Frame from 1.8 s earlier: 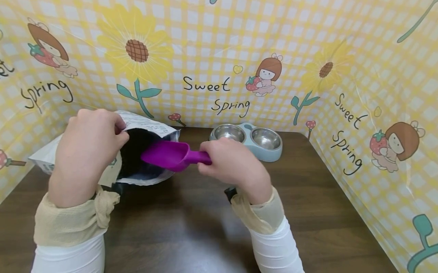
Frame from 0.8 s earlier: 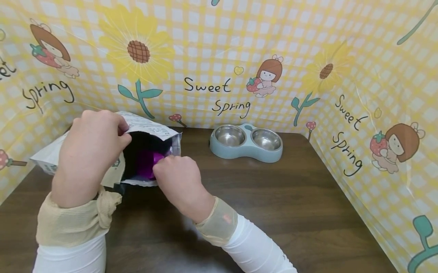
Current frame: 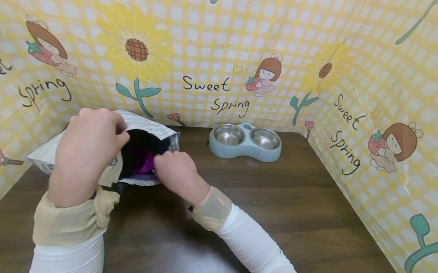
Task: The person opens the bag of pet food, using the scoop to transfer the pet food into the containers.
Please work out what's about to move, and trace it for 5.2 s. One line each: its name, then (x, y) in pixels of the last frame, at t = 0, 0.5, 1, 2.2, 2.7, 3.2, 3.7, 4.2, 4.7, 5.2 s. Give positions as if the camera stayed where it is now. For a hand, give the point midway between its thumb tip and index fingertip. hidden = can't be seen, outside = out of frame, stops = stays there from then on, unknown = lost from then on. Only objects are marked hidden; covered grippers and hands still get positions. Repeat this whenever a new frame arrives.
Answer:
purple plastic scoop: (144, 162) (143, 163) (145, 158) (150, 158) (153, 162) (153, 161) (153, 157) (157, 154) (164, 151) (172, 152)
right hand: (153, 167) (149, 167) (153, 164) (162, 166) (165, 169) (165, 167) (167, 165) (172, 160) (184, 157) (192, 155)

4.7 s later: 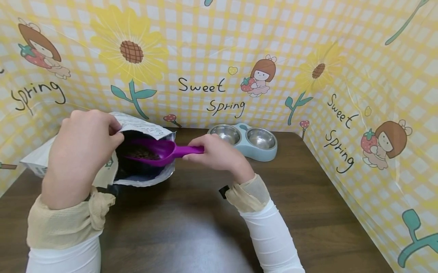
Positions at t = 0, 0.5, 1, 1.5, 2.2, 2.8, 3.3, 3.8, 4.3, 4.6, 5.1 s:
purple plastic scoop: (160, 152) (168, 153) (183, 152) (201, 149) (229, 134) (245, 133) (245, 135) (244, 136) (242, 136) stops
right hand: (180, 158) (189, 156) (203, 153) (219, 148) (243, 141) (254, 141) (254, 143) (253, 145) (250, 143) (247, 140) (247, 140)

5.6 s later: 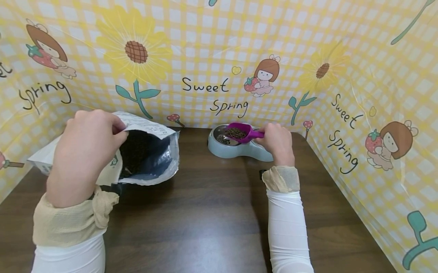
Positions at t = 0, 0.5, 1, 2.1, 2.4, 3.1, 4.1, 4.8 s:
purple plastic scoop: (242, 133) (242, 133) (241, 133) (242, 132) (242, 130) (239, 129) (241, 126) (245, 121)
right hand: (249, 138) (248, 137) (248, 137) (250, 134) (251, 134) (251, 130) (250, 127) (255, 130)

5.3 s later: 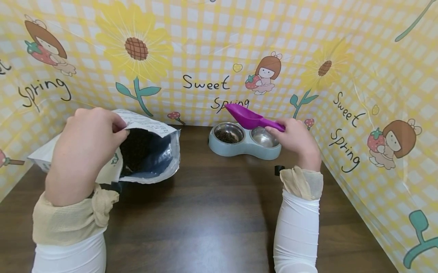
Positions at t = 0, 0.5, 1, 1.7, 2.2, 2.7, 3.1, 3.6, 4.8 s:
purple plastic scoop: (251, 119) (227, 140) (186, 156) (157, 155) (148, 160) (148, 159) (149, 162) (149, 160) (153, 151)
right hand: (261, 130) (250, 149) (211, 158) (174, 159) (162, 162) (159, 158) (156, 165) (158, 165) (167, 157)

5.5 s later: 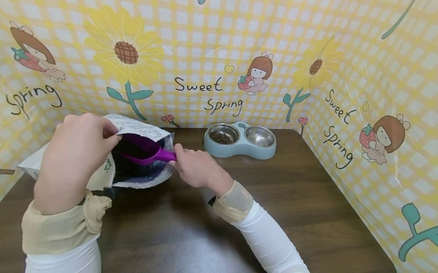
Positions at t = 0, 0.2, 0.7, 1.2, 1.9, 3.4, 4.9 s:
purple plastic scoop: (146, 152) (147, 152) (153, 153) (161, 158) (177, 158) (230, 131) (245, 134)
right hand: (169, 160) (170, 160) (179, 158) (189, 157) (206, 158) (250, 140) (255, 139)

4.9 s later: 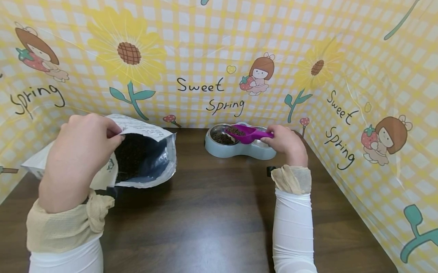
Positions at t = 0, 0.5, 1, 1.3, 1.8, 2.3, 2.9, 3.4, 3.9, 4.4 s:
right hand: (257, 139) (253, 139) (251, 136) (250, 134) (248, 133) (247, 133) (246, 132) (246, 133) (251, 131) (252, 129)

